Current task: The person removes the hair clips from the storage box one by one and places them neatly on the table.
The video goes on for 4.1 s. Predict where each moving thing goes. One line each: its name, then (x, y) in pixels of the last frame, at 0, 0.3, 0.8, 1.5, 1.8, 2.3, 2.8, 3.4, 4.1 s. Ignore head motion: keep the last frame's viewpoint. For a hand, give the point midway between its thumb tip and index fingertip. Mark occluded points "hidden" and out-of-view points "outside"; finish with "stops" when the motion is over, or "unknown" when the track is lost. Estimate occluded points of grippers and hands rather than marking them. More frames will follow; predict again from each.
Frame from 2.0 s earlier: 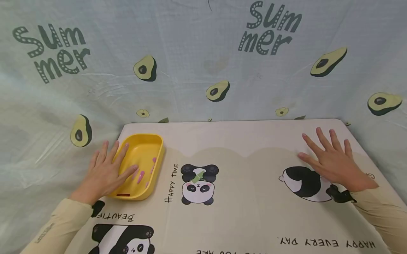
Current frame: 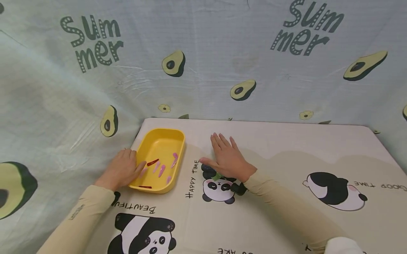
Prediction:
yellow plastic storage box: (159, 160) (159, 160) (162, 162) (167, 163) (171, 164) (180, 164) (191, 164) (205, 163) (217, 163)
left hand: (137, 162) (134, 162) (137, 162) (141, 163) (146, 162) (157, 161) (169, 161) (184, 159) (196, 160)
right hand: (204, 148) (189, 153) (181, 158) (187, 159) (191, 159) (202, 161) (213, 161) (229, 161) (240, 162)

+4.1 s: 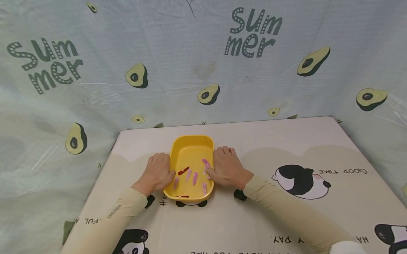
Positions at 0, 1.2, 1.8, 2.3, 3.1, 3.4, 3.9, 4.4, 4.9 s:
yellow plastic storage box: (190, 168) (205, 170) stops
left hand: (167, 167) (181, 170) stops
right hand: (210, 164) (226, 167) (226, 166) (216, 145) (192, 154) (190, 160) (190, 168) (191, 170) (192, 171)

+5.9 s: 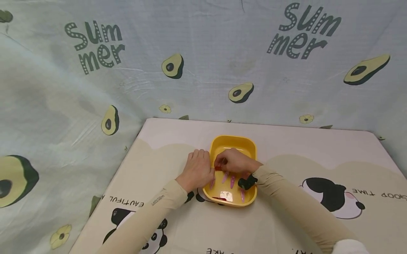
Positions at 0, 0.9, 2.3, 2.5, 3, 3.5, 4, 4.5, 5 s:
dark red hair clip: (219, 168) (228, 153) (259, 141) (261, 142) (263, 147) (262, 154) (264, 157) stops
right hand: (216, 168) (226, 154) (257, 139) (259, 140) (261, 146) (261, 152) (261, 154) (260, 156) (261, 151)

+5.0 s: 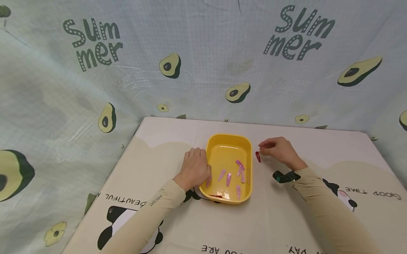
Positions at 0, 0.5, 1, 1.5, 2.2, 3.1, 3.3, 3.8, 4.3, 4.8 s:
right hand: (257, 149) (248, 142) (232, 145) (221, 149) (215, 156) (214, 171) (214, 171) (215, 173) (215, 173) (217, 170)

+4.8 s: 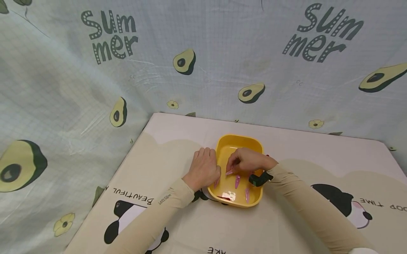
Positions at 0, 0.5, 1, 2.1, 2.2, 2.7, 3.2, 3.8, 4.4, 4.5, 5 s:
light pink hair clip: (230, 172) (230, 169) (234, 166) (250, 157) (252, 156) (260, 153) (269, 150) (275, 152) (278, 154) stops
right hand: (227, 172) (230, 168) (232, 165) (247, 158) (249, 157) (256, 153) (267, 150) (272, 151) (276, 154) stops

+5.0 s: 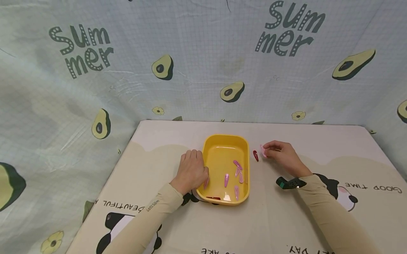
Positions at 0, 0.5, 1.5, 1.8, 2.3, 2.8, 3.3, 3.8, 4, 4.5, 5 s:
right hand: (262, 150) (261, 151) (260, 153) (259, 153) (262, 149) (253, 143) (237, 146) (222, 151) (218, 155) (213, 157) (211, 160)

